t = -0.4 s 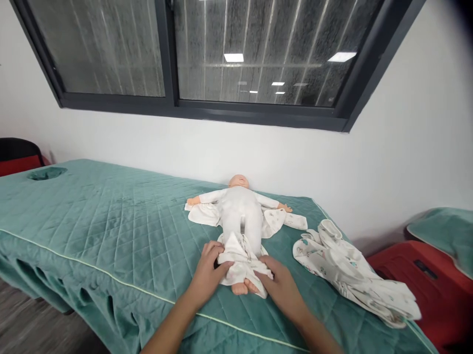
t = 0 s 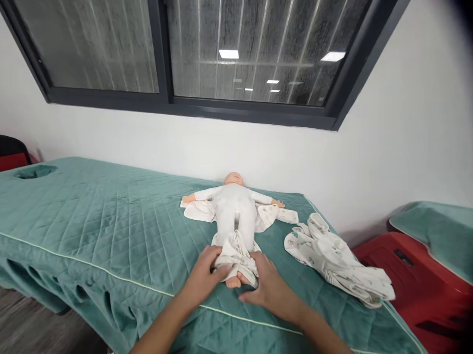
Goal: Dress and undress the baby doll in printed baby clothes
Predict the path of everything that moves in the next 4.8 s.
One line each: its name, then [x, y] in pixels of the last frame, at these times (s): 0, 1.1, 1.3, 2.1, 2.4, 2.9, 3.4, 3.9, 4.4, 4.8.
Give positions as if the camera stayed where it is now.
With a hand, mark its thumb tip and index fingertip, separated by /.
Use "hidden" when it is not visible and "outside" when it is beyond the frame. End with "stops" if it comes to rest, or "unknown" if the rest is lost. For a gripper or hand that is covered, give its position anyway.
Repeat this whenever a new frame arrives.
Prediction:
white printed baby pants: [236, 259] [242, 278] [247, 290] [269, 324] [208, 231] [172, 256] stops
baby doll with white cloth body: [235, 206] [235, 206] [235, 206] [235, 206] [235, 206] [235, 206] [237, 212] [206, 198] [155, 193] [157, 194]
white printed baby shirt: [265, 215] [265, 215] [265, 215] [265, 215] [265, 215] [265, 215] [265, 215] [265, 215] [265, 215] [240, 213]
left hand: [232, 269]/[231, 255] [203, 286]/[200, 262] [205, 233]/[204, 213] [196, 245]/[170, 257] [185, 96]/[177, 128] [192, 212]/[191, 224] unknown
right hand: [242, 290]/[244, 258] [282, 264]/[269, 267] [287, 198]/[283, 239] unknown

